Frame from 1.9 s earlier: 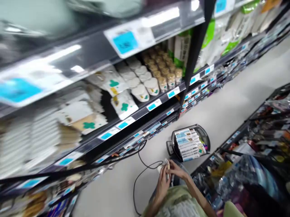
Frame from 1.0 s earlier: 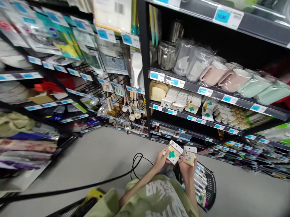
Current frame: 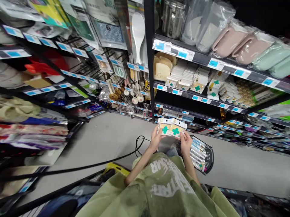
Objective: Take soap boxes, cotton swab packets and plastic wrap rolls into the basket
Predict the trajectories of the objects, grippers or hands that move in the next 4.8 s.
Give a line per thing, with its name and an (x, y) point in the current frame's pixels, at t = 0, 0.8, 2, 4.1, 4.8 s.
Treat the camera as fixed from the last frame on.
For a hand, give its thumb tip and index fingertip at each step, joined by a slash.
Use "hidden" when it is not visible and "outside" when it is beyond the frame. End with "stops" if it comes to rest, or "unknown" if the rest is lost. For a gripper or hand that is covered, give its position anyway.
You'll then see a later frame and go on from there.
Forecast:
flat packet with green clover logo: (165, 127) (160, 128) (158, 128) (169, 132) (165, 130)
flat packet with green clover logo: (178, 129) (171, 131) (185, 138) hidden (171, 132)
left hand: (162, 128)/(162, 124) (163, 132)/(161, 127) (160, 134)/(159, 128) (164, 131)/(165, 129) (165, 130)/(167, 128)
right hand: (181, 132)/(181, 130) (175, 133)/(175, 131) (177, 136)/(179, 137) unknown

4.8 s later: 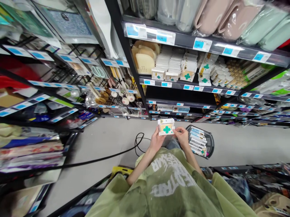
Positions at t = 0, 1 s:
flat packet with green clover logo: (167, 128) (175, 114)
left hand: (160, 126)/(162, 125) (174, 120)/(170, 115)
right hand: (173, 130)/(175, 130) (178, 118)/(179, 115)

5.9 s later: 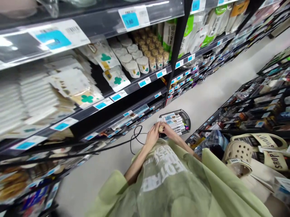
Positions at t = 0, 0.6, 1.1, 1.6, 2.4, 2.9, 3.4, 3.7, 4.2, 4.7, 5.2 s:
flat packet with green clover logo: hidden hidden hidden (154, 124) (126, 114) (127, 114) (134, 118) (150, 122) (154, 123) (150, 126) (144, 125)
flat packet with green clover logo: (160, 127) (164, 129) (164, 123) (162, 123) (167, 119) (166, 118) (174, 117) (179, 120) (179, 120) (158, 123) (151, 122)
left hand: (157, 132)/(160, 122) (163, 133)/(165, 126) (162, 132)/(165, 123) (157, 125)/(153, 123) (127, 118)/(125, 117) (127, 118)/(125, 118) (134, 122)/(132, 121) (149, 126)/(147, 125) (152, 127)/(150, 125) (156, 131)/(149, 125) (150, 125)/(147, 122)
right hand: (159, 124)/(160, 124) (166, 125)/(166, 122) (165, 125)/(165, 121) (164, 124)/(166, 120) (168, 119)/(166, 118) (167, 119)/(167, 117) (171, 119)/(171, 118) (174, 120)/(174, 117) (172, 120)/(172, 119) (162, 117)/(164, 118) (155, 117)/(159, 114)

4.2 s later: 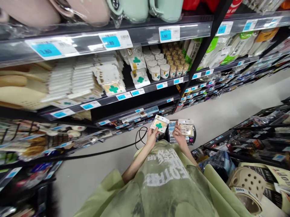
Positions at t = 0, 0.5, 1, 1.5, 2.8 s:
flat packet with green clover logo: (160, 124) (156, 126) (151, 124) hidden hidden
flat packet with green clover logo: (185, 127) (165, 125) (159, 122) (133, 105) (119, 81)
left hand: (158, 127)/(156, 125) (161, 132)/(155, 124) (157, 125)/(154, 121) (126, 109)/(124, 105) (109, 90)/(104, 81)
right hand: (178, 126)/(179, 125) (170, 120)/(171, 122) (163, 118)/(167, 117) (132, 110)/(134, 102) (117, 87)/(122, 84)

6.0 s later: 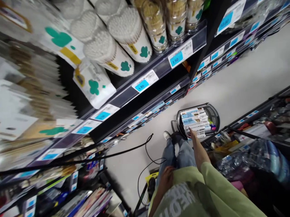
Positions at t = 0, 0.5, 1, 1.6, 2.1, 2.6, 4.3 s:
white and blue plastic wrap roll: hidden hidden (168, 137) (156, 131) (160, 122) (159, 119) (160, 118)
left hand: (172, 174)/(176, 170) (169, 174)/(173, 171) (151, 178)/(155, 174) (154, 155)/(156, 151) (159, 130)/(158, 127) (156, 124)/(150, 121) (151, 121)/(151, 117)

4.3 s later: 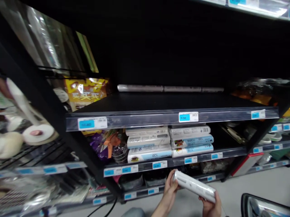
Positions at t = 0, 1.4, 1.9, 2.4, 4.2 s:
white and blue plastic wrap roll: (195, 186) (192, 185) (186, 183) (196, 192) (183, 180)
left hand: (176, 179)/(176, 170) (180, 187)/(177, 173) (178, 182)/(175, 171) (174, 180)/(187, 186) (185, 185)/(181, 172)
right hand: (214, 191)/(209, 188) (216, 185)/(210, 189) (206, 186)/(203, 179) (217, 186)/(209, 183) (186, 200)/(194, 184)

